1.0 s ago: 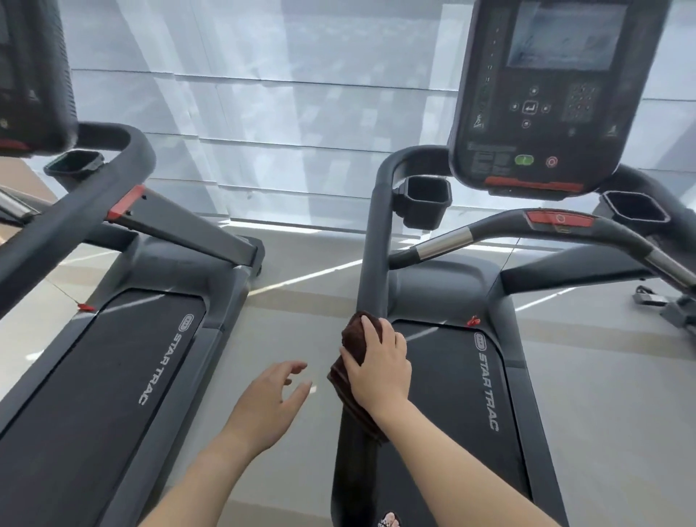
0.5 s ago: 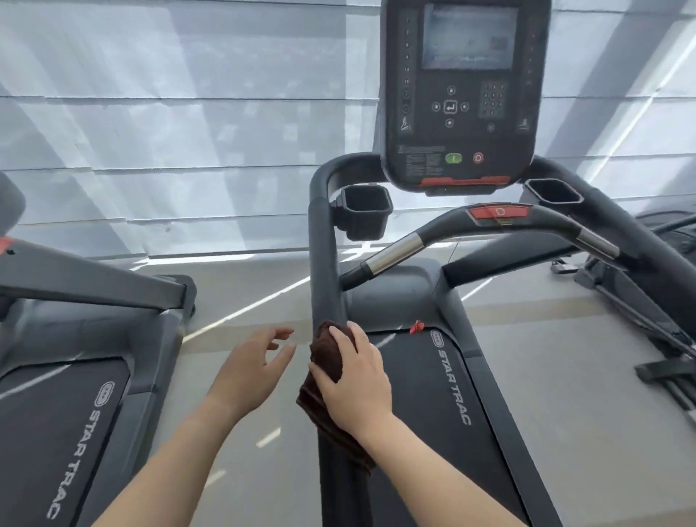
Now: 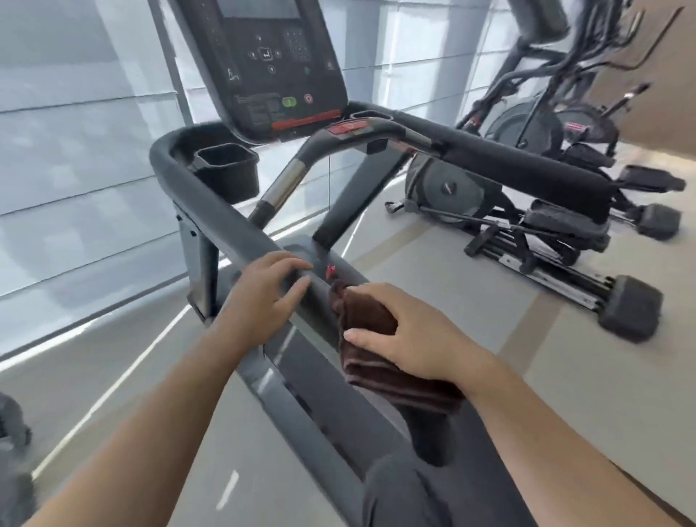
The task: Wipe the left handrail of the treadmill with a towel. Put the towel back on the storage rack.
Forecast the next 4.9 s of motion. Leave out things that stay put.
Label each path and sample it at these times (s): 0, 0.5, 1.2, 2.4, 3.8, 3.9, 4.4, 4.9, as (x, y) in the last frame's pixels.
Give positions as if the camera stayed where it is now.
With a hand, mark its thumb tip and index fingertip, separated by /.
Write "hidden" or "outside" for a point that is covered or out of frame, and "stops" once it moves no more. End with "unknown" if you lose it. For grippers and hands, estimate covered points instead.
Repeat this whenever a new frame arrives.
dark brown towel: (381, 348) (389, 372) (376, 358) outside hidden hidden hidden hidden
left hand: (305, 279)/(309, 270) (338, 277)/(350, 306) (332, 285)/(347, 302) (499, 501)/(510, 478) unknown
right hand: (346, 333)/(345, 291) (363, 358)/(386, 320) (347, 337)/(382, 316) outside unknown

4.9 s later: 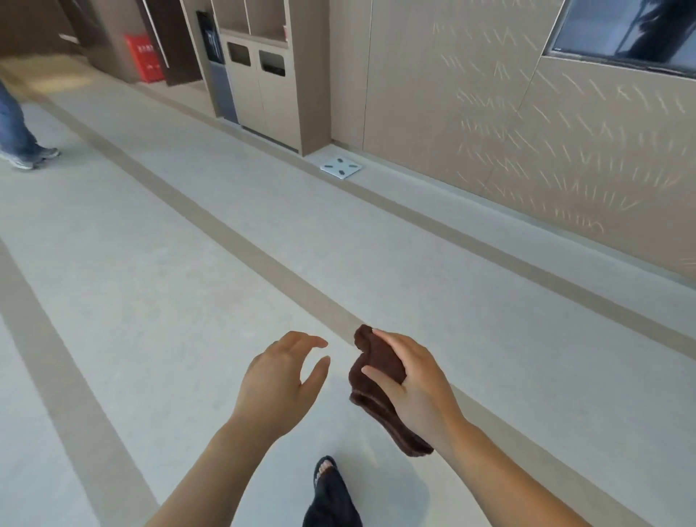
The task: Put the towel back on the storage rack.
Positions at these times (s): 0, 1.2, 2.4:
dark brown towel: (381, 387) (302, 99) (256, 39)
left hand: (325, 358)/(328, 344) (281, 95)/(282, 97) (245, 37)/(245, 38)
right hand: (364, 364)/(369, 331) (296, 93)/(297, 88) (252, 35)/(253, 32)

